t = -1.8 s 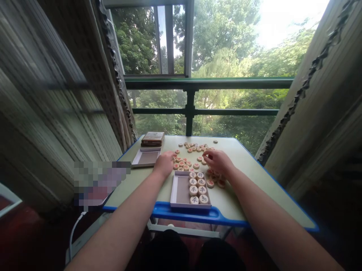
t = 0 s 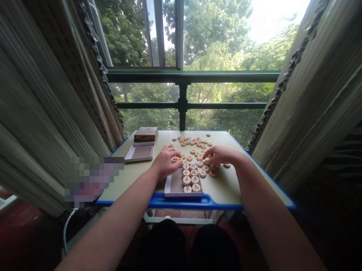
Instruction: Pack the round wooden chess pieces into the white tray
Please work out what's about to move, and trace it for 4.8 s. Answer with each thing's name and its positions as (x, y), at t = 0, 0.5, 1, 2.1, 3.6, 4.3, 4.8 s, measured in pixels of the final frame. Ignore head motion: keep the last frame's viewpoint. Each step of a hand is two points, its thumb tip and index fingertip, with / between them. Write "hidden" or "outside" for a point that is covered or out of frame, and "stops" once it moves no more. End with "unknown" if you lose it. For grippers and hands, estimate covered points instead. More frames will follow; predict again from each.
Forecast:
round wooden chess piece with black character: hidden hidden (197, 153) (186, 151) (187, 183) stops
left hand: (179, 161)/(181, 159) (179, 160)/(181, 158) (180, 156)/(182, 154) (183, 154)/(184, 152) (179, 186)/(184, 187) (185, 190)/(186, 187) (185, 192)/(186, 190)
right hand: (209, 164)/(203, 160) (207, 164)/(208, 162) (198, 155)/(196, 153) (187, 156)/(185, 152) (188, 191)/(190, 186) stops

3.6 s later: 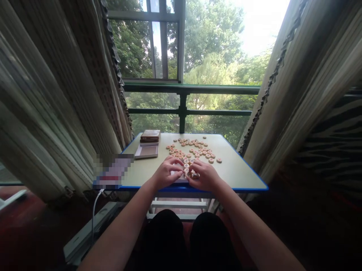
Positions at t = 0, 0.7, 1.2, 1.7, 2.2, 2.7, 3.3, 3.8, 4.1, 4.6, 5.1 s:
left hand: (182, 173)/(186, 174) (187, 176)/(187, 174) (187, 177)/(187, 177) (186, 176)/(186, 177) (185, 174)/(184, 177) (184, 173)/(185, 174) (182, 171)/(184, 173) (175, 163)/(177, 157) (173, 162)/(175, 158) (172, 163)/(176, 161) (171, 163)/(175, 161)
right hand: (189, 177)/(190, 174) (188, 177)/(190, 175) (188, 177)/(189, 175) (192, 176)/(191, 175) (195, 168)/(194, 170) (196, 168)/(193, 169) (195, 167)/(192, 167) (204, 160)/(203, 160) (205, 159)/(204, 160) (208, 161)/(207, 158) (211, 161)/(208, 155)

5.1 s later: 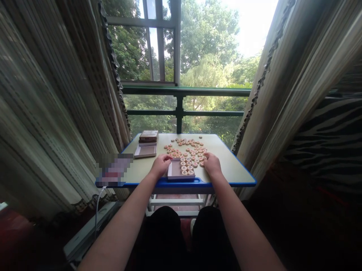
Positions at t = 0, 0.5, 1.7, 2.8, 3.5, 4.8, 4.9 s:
left hand: (169, 161)/(172, 160) (169, 160)/(172, 159) (168, 160)/(172, 160) (169, 159)/(172, 159) (169, 160)/(171, 159) (167, 148)/(174, 147) (167, 147)/(173, 146)
right hand: (206, 159)/(203, 154) (202, 157)/(201, 156) (205, 157)/(203, 156) (204, 158)/(201, 158) (202, 155)/(197, 155) (193, 150)/(191, 150) (192, 150)/(191, 151)

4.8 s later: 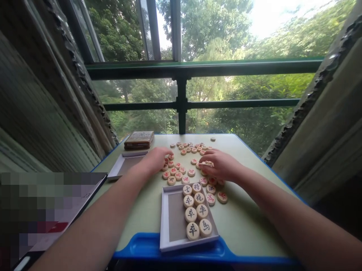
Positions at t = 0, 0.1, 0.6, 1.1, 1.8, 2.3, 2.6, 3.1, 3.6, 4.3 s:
left hand: (162, 160)/(174, 156) (161, 158)/(171, 156) (182, 154)/(183, 151) (186, 152)/(183, 145) (180, 154)/(182, 153) (175, 155)/(180, 152) (176, 155)/(179, 154) (169, 152)/(172, 149) (170, 157)/(172, 158) (171, 158)/(172, 159)
right hand: (202, 165)/(199, 164) (202, 165)/(200, 165) (198, 162)/(193, 156) (205, 147)/(209, 140) (201, 157)/(197, 154) (197, 161)/(194, 159) (187, 147)/(187, 146) (173, 150)/(173, 152) (180, 162)/(174, 161) (181, 158)/(177, 159)

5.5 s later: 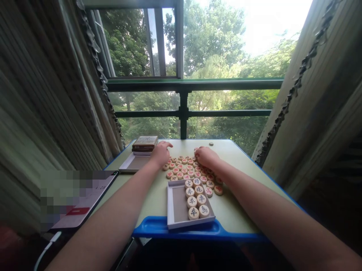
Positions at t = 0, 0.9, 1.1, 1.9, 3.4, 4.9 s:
left hand: (166, 151)/(172, 149) (186, 169)/(186, 170) (186, 167)/(187, 169) (183, 168)/(191, 172) (177, 176)/(170, 179) (195, 172)/(192, 167)
right hand: (198, 156)/(195, 157) (197, 169)/(194, 167) (204, 165)/(195, 166) (219, 161)/(214, 157) (204, 162)/(206, 163) (197, 166)/(196, 164)

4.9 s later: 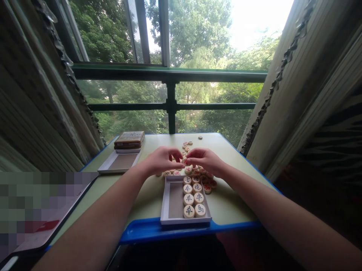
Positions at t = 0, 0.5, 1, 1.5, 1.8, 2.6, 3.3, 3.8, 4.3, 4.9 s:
round wooden chess piece with red character: (184, 161) (184, 160) (170, 176) (169, 182) (169, 182) (171, 183) (170, 185) stops
left hand: (184, 167)/(182, 161) (185, 166)/(183, 160) (171, 181)/(168, 174) (170, 190)/(165, 178) (170, 190)/(165, 178) (172, 187)/(169, 178) (171, 188)/(168, 179) (171, 188)/(168, 179) (171, 186)/(166, 179) (171, 182)/(166, 178)
right hand: (186, 161)/(186, 159) (188, 158)/(188, 159) (190, 160)/(190, 164) (190, 162)/(190, 166) (191, 161)/(191, 165) (211, 152)/(205, 150) (202, 153)/(202, 154) (200, 155)/(201, 155) (198, 150)/(196, 149) (192, 158)/(189, 153)

